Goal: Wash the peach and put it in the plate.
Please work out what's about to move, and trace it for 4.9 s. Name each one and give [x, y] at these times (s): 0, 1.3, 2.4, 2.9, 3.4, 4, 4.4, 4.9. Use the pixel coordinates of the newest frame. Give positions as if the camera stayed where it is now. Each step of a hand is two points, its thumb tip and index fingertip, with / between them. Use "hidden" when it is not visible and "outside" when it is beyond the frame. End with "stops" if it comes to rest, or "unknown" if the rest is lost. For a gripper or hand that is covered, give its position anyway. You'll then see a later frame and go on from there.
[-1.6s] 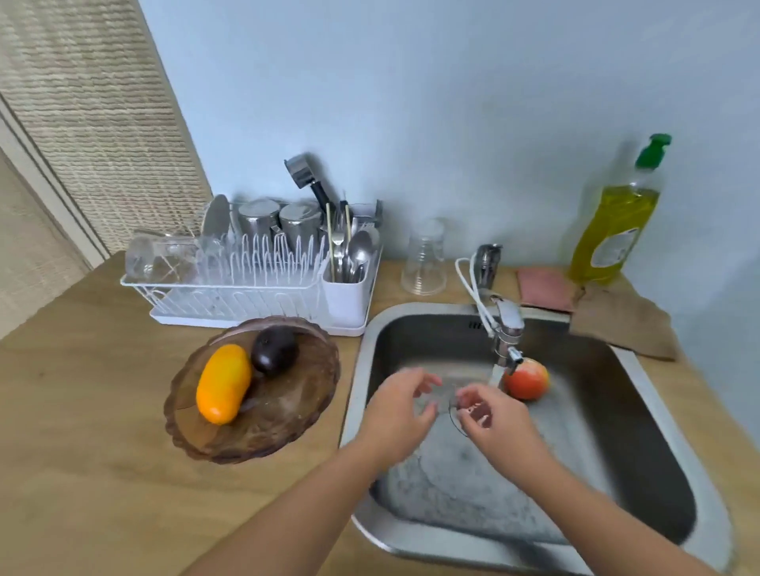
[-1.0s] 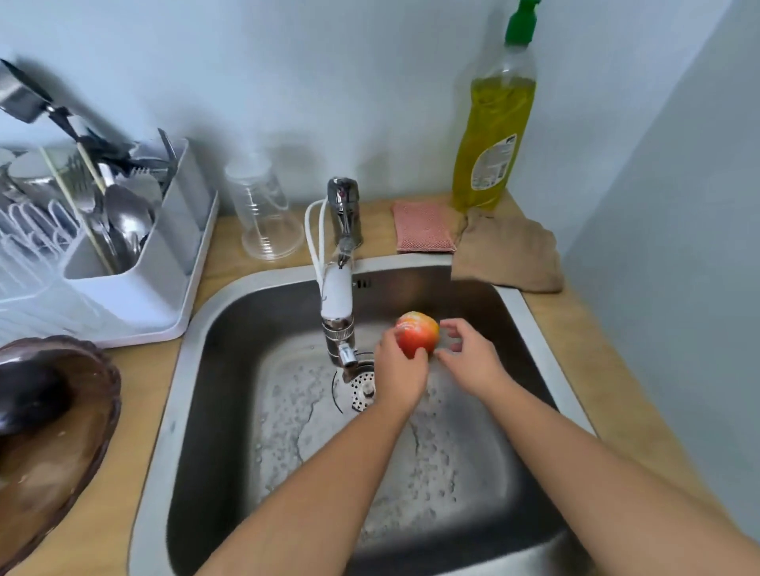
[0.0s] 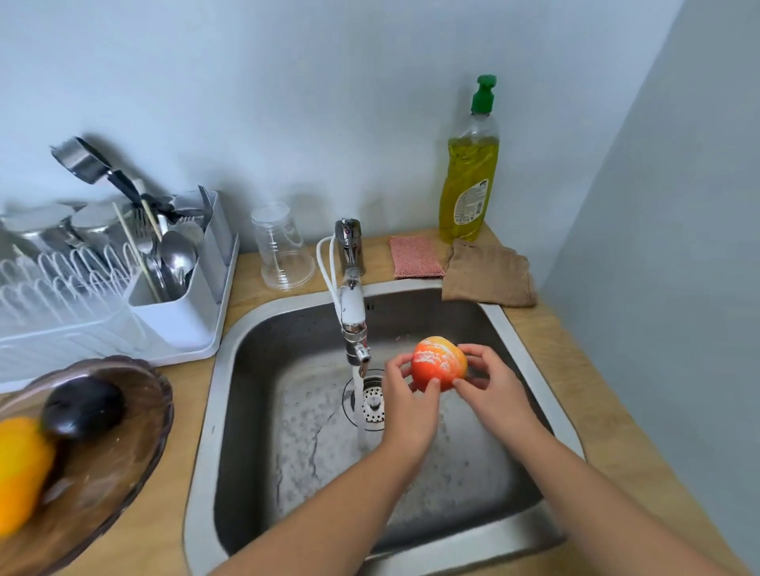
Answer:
red and yellow peach: [438, 363] [356, 397] [364, 415] [358, 408] [342, 388] [359, 382] [360, 399] [357, 402]
left hand: [434, 379]/[417, 353] [353, 382]/[351, 371] [369, 405]/[369, 382] [349, 382]/[359, 383] [318, 377]/[338, 382] [339, 381]/[359, 384] [353, 373]/[364, 377] [351, 381]/[360, 369]
right hand: [450, 381]/[454, 347] [359, 379]/[357, 374] [377, 369]/[361, 392] [375, 362]/[357, 374] [353, 387]/[352, 375] [379, 356]/[363, 338] [376, 361]/[357, 370] [364, 381]/[356, 372]

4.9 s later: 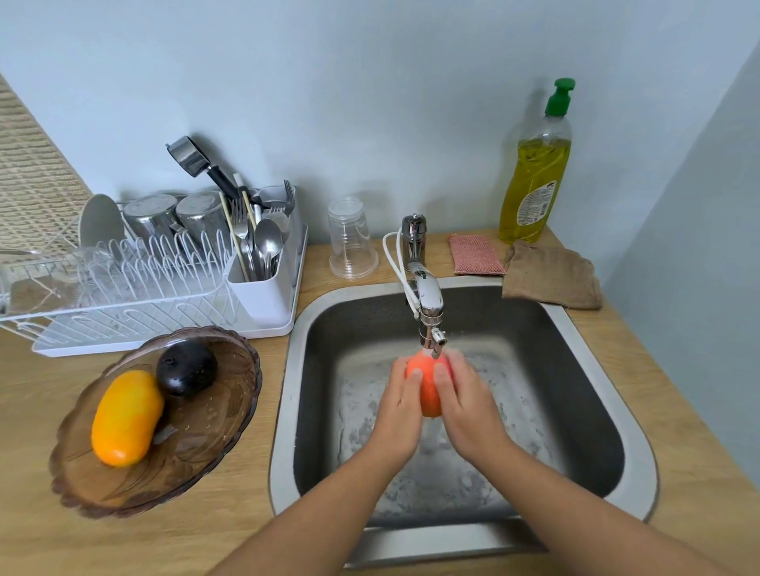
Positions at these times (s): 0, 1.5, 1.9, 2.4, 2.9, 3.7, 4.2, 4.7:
red and yellow peach: [427, 382] [438, 396] [435, 398] [433, 383] [425, 381] [426, 392] [408, 416] [366, 405]
left hand: [420, 363]/[427, 354] [447, 409]/[433, 364] [445, 421]/[433, 371] [434, 395]/[431, 370] [433, 408]/[423, 351] [421, 410]/[413, 364] [409, 435]/[396, 392] [369, 421]/[352, 381]
right hand: [434, 363]/[423, 356] [450, 365]/[436, 389] [437, 362]/[432, 367] [434, 368]/[428, 351] [435, 357]/[428, 356] [440, 391]/[429, 387] [421, 414]/[419, 389] [378, 415]/[379, 381]

